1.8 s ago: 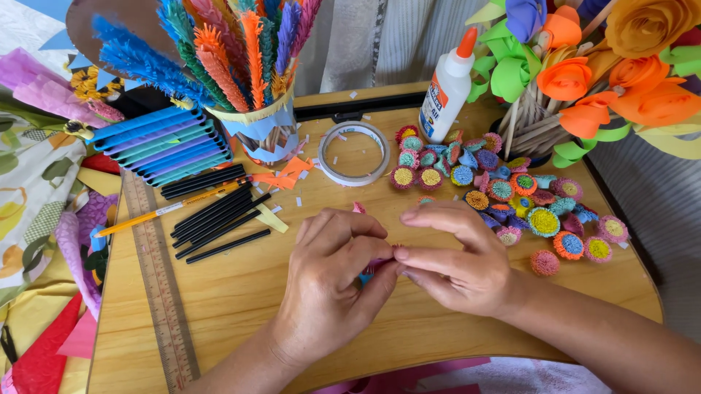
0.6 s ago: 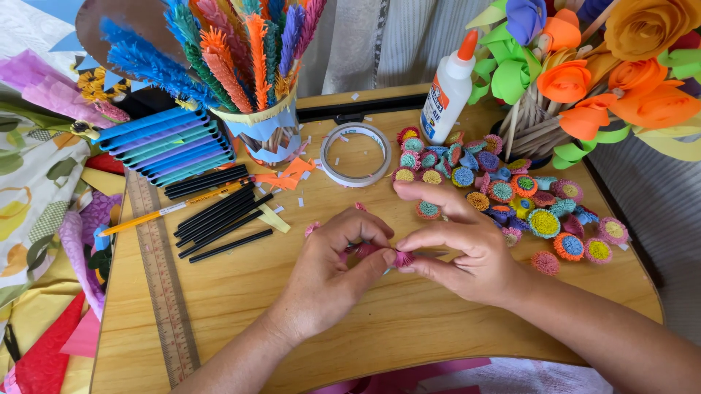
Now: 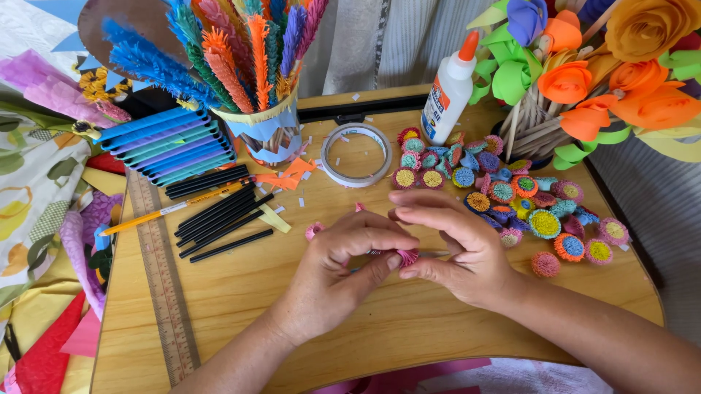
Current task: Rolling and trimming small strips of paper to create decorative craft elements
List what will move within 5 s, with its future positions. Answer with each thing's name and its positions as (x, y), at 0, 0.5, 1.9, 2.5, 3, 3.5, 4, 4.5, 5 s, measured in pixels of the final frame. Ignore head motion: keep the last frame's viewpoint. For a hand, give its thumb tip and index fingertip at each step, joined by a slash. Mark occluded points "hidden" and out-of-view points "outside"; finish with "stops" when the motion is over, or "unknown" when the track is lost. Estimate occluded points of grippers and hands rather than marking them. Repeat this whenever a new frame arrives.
pink fringed paper strip coil: (407, 257) (396, 258) (404, 265) (411, 275) (403, 268) (401, 262) (401, 265) (411, 274) (407, 269)
left hand: (402, 256)/(416, 245) (396, 255)/(389, 257) (400, 265)/(387, 269) (406, 276)/(417, 267) (402, 261)/(393, 261) (398, 264)/(397, 259) (395, 262)/(388, 265) (407, 271)/(416, 265) (408, 264)/(395, 260)
right hand: (402, 274)/(402, 213) (406, 269)/(390, 233) (402, 262)/(401, 259) (408, 285)/(404, 250) (403, 262)/(394, 253) (401, 259)/(399, 249) (401, 268)/(398, 256) (409, 274)/(409, 227) (407, 259)/(397, 250)

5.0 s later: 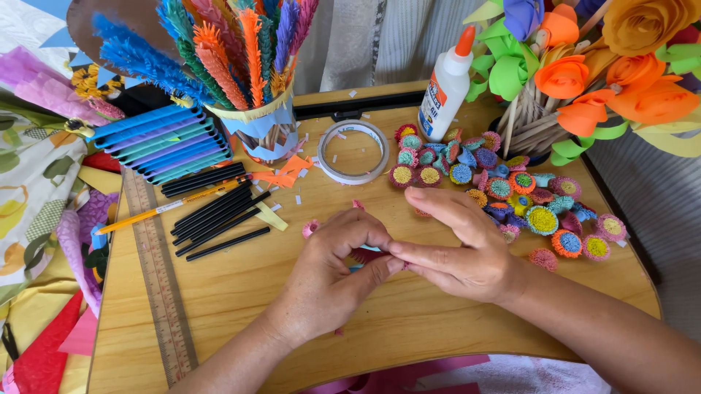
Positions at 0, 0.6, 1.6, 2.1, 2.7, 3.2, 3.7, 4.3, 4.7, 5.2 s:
left hand: (405, 260)/(392, 256) (392, 252)/(382, 257) (402, 266)/(411, 258) (404, 256)/(392, 258) (394, 252)/(386, 253) (395, 261)/(383, 263) (401, 267)/(413, 259) (404, 260)/(393, 256) (396, 258)/(387, 258) (400, 261)/(390, 262)
right hand: (404, 256)/(394, 247) (396, 259)/(390, 245) (404, 281)/(407, 194) (400, 268)/(391, 252) (395, 258)/(395, 247) (399, 270)/(401, 259) (407, 281)/(403, 236) (407, 262)/(392, 248) (403, 262)/(398, 247) (397, 263)/(397, 253)

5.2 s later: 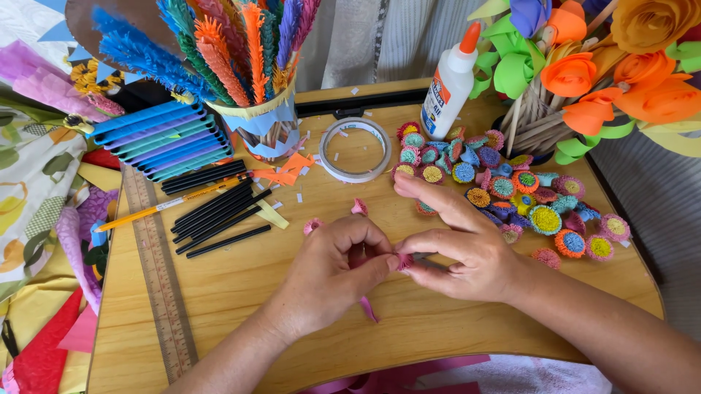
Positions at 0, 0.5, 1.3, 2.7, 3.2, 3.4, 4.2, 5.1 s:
pink fringed paper strip coil: (403, 262) (408, 272) (405, 263) (407, 267) (397, 248) (389, 252) (398, 252) (411, 270)
left hand: (403, 260)/(392, 262) (401, 267)/(391, 268) (408, 260)/(390, 263) (404, 265)/(407, 264) (396, 248)/(391, 244) (395, 249)/(387, 249) (395, 247)/(382, 258) (403, 267)/(406, 261)
right hand: (400, 263)/(400, 253) (403, 273)/(406, 265) (406, 261)/(393, 246) (412, 269)/(408, 226) (403, 251)/(399, 226) (399, 257)/(391, 242) (400, 254)/(395, 241) (410, 278)/(405, 245)

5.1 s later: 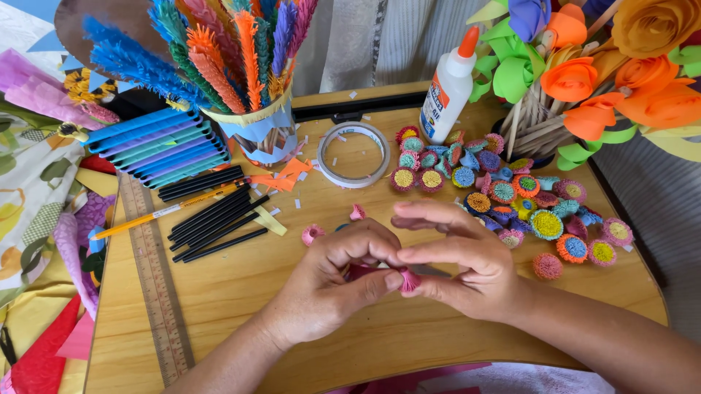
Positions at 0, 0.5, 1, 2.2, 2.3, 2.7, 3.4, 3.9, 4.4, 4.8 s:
pink fringed paper strip coil: (409, 280) (400, 265) (399, 264) (406, 269) (406, 269) (403, 264) (413, 287) (416, 290) (403, 284) (393, 272)
left hand: (400, 278)/(404, 270) (396, 257)/(387, 260) (394, 259)/(382, 263) (399, 264)/(397, 262) (399, 267)/(395, 260) (397, 261)/(384, 268) (404, 278)/(402, 273) (409, 285)/(419, 282) (402, 277)/(383, 279) (384, 253)/(387, 259)
right hand: (408, 287)/(402, 254) (396, 263)/(390, 247) (397, 271)/(396, 252) (405, 271)/(393, 246) (400, 275)/(391, 248) (402, 267)/(395, 247) (406, 295)/(400, 270) (417, 297)/(403, 204) (408, 280)/(393, 264) (408, 273)/(394, 255)

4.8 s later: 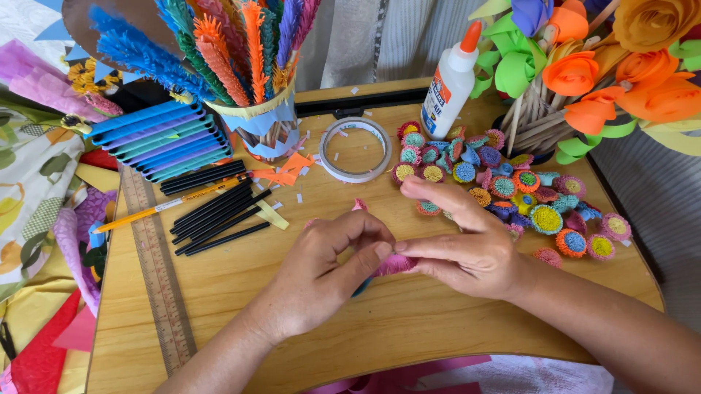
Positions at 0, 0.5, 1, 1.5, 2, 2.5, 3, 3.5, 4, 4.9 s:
pink fringed paper strip coil: (396, 264) (401, 260) (406, 268) (415, 267) (409, 259) (404, 251) (414, 271) (406, 261) (394, 236) (392, 235)
left hand: (388, 245)/(391, 251) (398, 257)/(385, 264) (395, 262)/(386, 269) (408, 262)/(409, 258) (408, 251)/(399, 255) (403, 250)/(396, 251) (405, 262)/(400, 261) (404, 259)/(402, 253) (390, 233)/(384, 237) (397, 233)/(388, 238)
right hand: (412, 265)/(398, 248) (406, 261)/(397, 245) (407, 273)/(400, 255) (417, 271)/(408, 252) (414, 255)/(402, 242) (410, 246)/(401, 237) (416, 273)/(406, 254) (414, 266)/(412, 257) (406, 241)/(399, 224) (406, 234)/(398, 225)

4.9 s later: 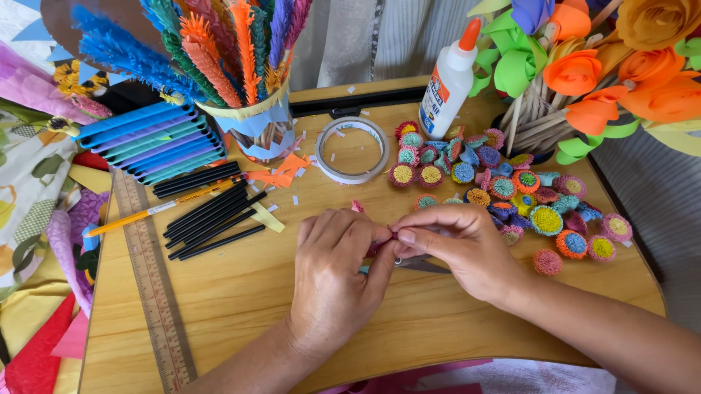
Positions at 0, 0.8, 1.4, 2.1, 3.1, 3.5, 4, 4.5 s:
pink fringed paper strip coil: (390, 240) (403, 246) (403, 255) (409, 265) (388, 236) (394, 242) (396, 236) (398, 242)
left hand: (395, 239)/(385, 244) (390, 246)/(384, 246) (389, 247)/(381, 253) (389, 255)/(408, 252) (390, 232)/(377, 230) (398, 243)/(388, 241) (392, 247)/(389, 237) (384, 240)/(378, 243)
right hand: (404, 238)/(395, 229) (402, 235)/(394, 230) (407, 247)/(394, 245) (411, 248)/(392, 222) (404, 239)/(387, 221) (401, 243)/(394, 232) (406, 227)/(401, 218) (401, 234)/(396, 227)

